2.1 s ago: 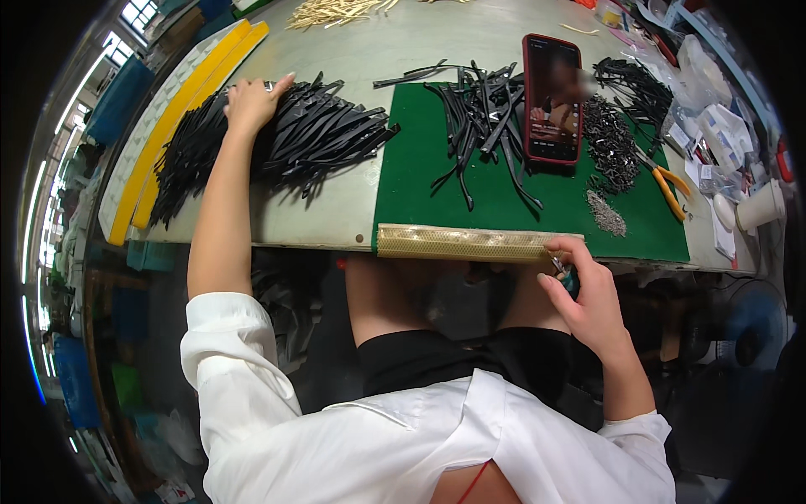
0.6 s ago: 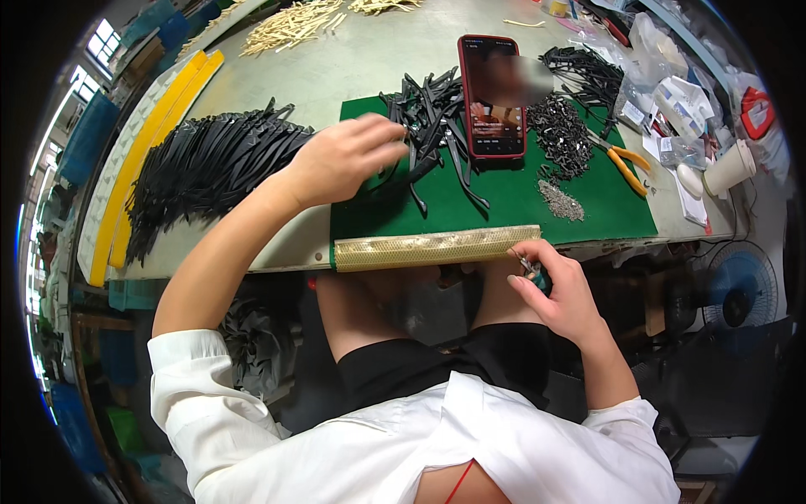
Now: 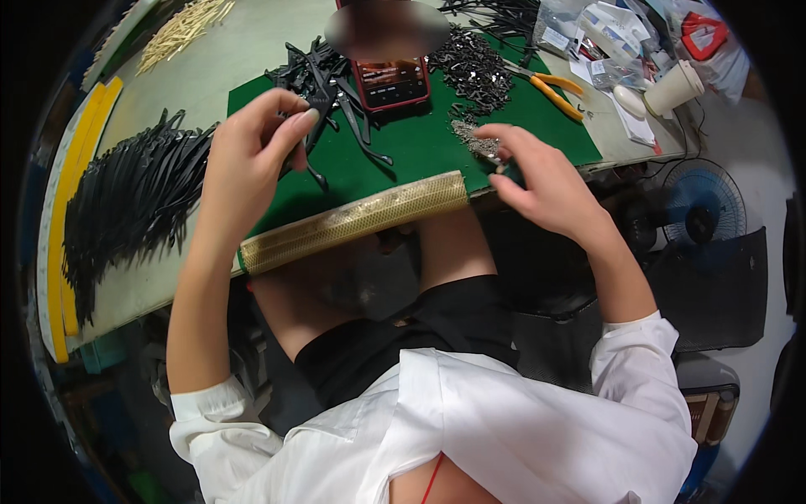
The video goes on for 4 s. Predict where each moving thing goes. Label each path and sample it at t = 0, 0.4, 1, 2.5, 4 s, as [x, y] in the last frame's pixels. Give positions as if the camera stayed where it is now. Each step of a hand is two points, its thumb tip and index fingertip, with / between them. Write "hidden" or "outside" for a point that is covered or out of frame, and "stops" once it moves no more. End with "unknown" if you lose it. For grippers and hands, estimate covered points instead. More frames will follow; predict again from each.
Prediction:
green-handled screwdriver: [501, 164] [476, 154] [502, 177] [425, 226] [494, 168]
bunch of black eyeglass temple arms: [306, 126] [380, 214] [362, 188] [372, 190] [301, 126]
left hand: [314, 122]/[308, 124] [382, 229]/[397, 207] [367, 203]/[372, 188] [367, 202]/[365, 196] [317, 135]/[315, 109]
right hand: [498, 175]/[482, 133] [476, 159]/[459, 129] [500, 183]/[489, 160] [410, 198]/[396, 189] [493, 175]/[481, 154]

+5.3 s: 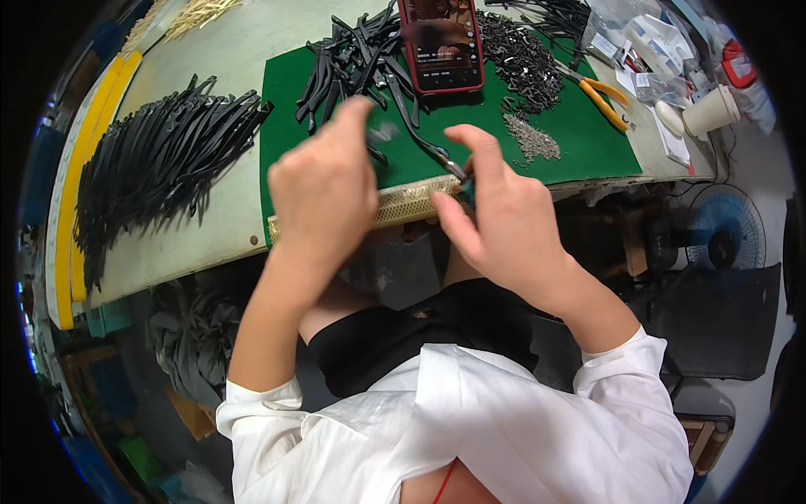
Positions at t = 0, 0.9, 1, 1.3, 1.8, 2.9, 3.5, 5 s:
green-handled screwdriver: [465, 181] [547, 179] [548, 180] [546, 177] [540, 168] [502, 189] [542, 182] [496, 206]
bunch of black eyeglass temple arms: [375, 136] [338, 113] [340, 116] [353, 122] [414, 179] [327, 79] [321, 98] [422, 187]
left hand: [352, 149]/[361, 111] [346, 123]/[349, 101] [356, 127]/[358, 106] [375, 133]/[371, 124] [398, 189]/[417, 144] [319, 94]/[318, 77] [338, 106]/[324, 107] [421, 188]/[432, 146]
right hand: [446, 197]/[461, 135] [544, 186]/[538, 161] [543, 187]/[538, 162] [543, 182]/[535, 159] [525, 179]/[508, 150] [479, 197]/[500, 138] [541, 190]/[531, 166] [485, 194]/[459, 153]

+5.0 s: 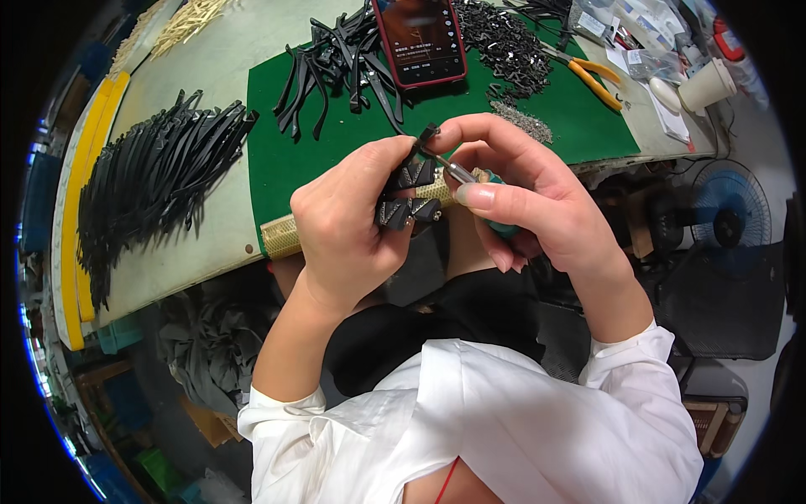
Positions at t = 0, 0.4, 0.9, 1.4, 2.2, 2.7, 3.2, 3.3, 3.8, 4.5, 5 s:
green-handled screwdriver: [481, 198] [467, 178] [490, 185] [541, 162] [536, 163] [530, 156] [480, 188] [480, 195] [456, 170] [545, 163] [542, 164]
bunch of black eyeglass temple arms: [405, 184] [409, 189] [299, 70] [276, 105] [325, 104] [365, 140] [406, 178] [410, 180] [390, 135] [297, 83] [331, 116]
left hand: [406, 185]/[412, 142] [385, 188]/[401, 147] [293, 79]/[281, 74] [272, 117]/[272, 98] [357, 107]/[351, 104] [385, 143]/[380, 109] [397, 183]/[406, 131] [400, 185]/[407, 133] [356, 150]/[360, 112] [318, 93]/[309, 98] [367, 126]/[362, 96]
right hand: [468, 187]/[440, 147] [445, 177]/[448, 132] [469, 195]/[474, 141] [541, 170]/[530, 144] [534, 168]/[522, 149] [520, 163]/[504, 136] [462, 181]/[437, 141] [463, 173]/[440, 146] [438, 183]/[447, 113] [543, 174]/[532, 147] [546, 171]/[532, 148]

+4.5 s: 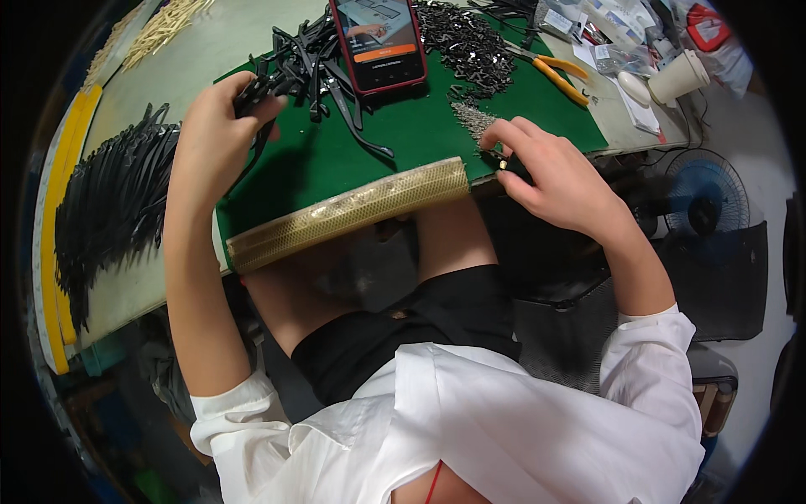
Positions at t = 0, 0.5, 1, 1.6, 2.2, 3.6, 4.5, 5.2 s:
green-handled screwdriver: [508, 163] [505, 163] [499, 158] [436, 203] [414, 190] [524, 128] [517, 166] [515, 166]
bunch of black eyeglass temple arms: [256, 94] [287, 128] [308, 148] [355, 196] [371, 196] [243, 64] [282, 117] [294, 133]
left hand: [276, 104]/[267, 109] [322, 136]/[318, 105] [338, 150]/[331, 119] [359, 187]/[358, 150] [339, 200]/[357, 150] [253, 80]/[245, 85] [325, 133]/[316, 111] [320, 138]/[325, 103]
right hand: [506, 173]/[494, 147] [508, 170]/[494, 148] [501, 167]/[484, 143] [416, 209]/[387, 161] [390, 204]/[400, 144] [507, 138]/[492, 98] [516, 178]/[502, 150] [516, 179]/[496, 152]

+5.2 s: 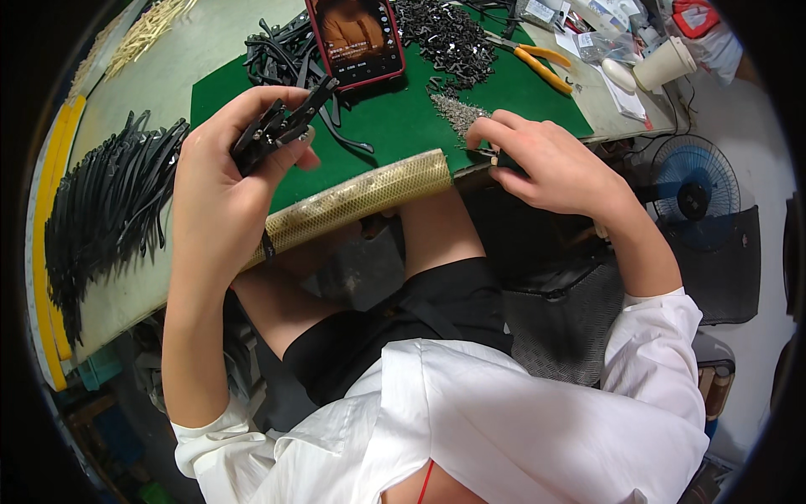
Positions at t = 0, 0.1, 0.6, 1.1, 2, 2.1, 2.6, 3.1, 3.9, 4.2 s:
green-handled screwdriver: [500, 157] [498, 159] [478, 157] [421, 193] [387, 180] [411, 177] [513, 142] [497, 160] [490, 153] [475, 143]
bunch of black eyeglass temple arms: [273, 132] [271, 136] [282, 160] [333, 192] [320, 173] [257, 128] [225, 74] [258, 123] [300, 175] [287, 174]
left hand: [299, 136]/[304, 101] [304, 141]/[305, 105] [314, 161]/[311, 124] [331, 171]/[333, 138] [313, 185]/[307, 149] [251, 151]/[253, 107] [197, 69]/[199, 68] [283, 117]/[282, 79] [320, 180]/[316, 141] [315, 180]/[311, 143]
right hand: [501, 170]/[480, 144] [499, 171]/[479, 145] [483, 168]/[459, 144] [394, 192]/[361, 144] [373, 198]/[372, 126] [389, 193]/[396, 118] [489, 145]/[496, 100] [495, 169]/[479, 145] [490, 158]/[476, 135] [474, 148]/[460, 127]

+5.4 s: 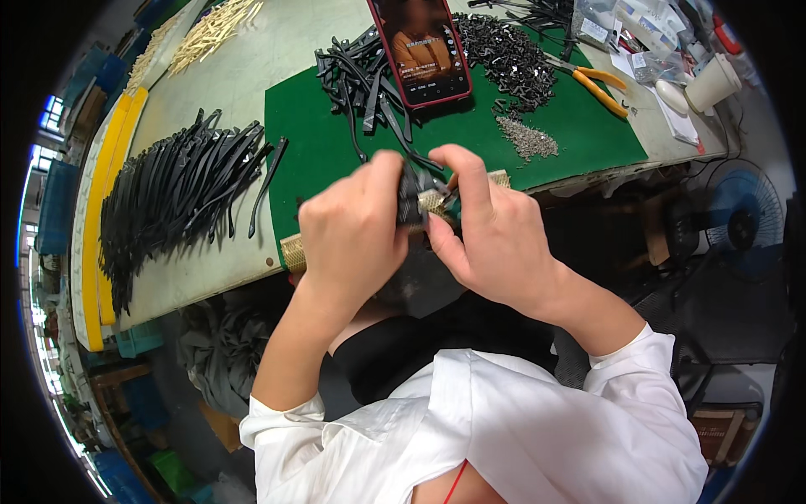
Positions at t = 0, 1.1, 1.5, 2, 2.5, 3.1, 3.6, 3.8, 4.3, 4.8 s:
green-handled screwdriver: [453, 204] [567, 159] [554, 175] [559, 177] [558, 178] [541, 168] [484, 209] [480, 220] [468, 183] [547, 165]
bunch of black eyeglass temple arms: [412, 195] [270, 60] [273, 61] [331, 128] [350, 140] [359, 171] [403, 206] [414, 213] [368, 134] [339, 98]
left hand: [391, 203]/[395, 173] [289, 69]/[281, 61] [306, 64]/[290, 58] [364, 140]/[353, 137] [393, 145]/[377, 127] [390, 171]/[377, 141] [404, 193]/[404, 157] [413, 209]/[407, 159] [351, 155]/[350, 122] [340, 115]/[318, 115]
right hand: [430, 215]/[442, 155] [555, 167]/[554, 132] [554, 186]/[541, 160] [555, 187]/[545, 163] [554, 186]/[544, 162] [539, 173]/[519, 152] [462, 211]/[433, 165] [462, 202]/[442, 173] [442, 198]/[457, 133] [528, 169]/[537, 124]

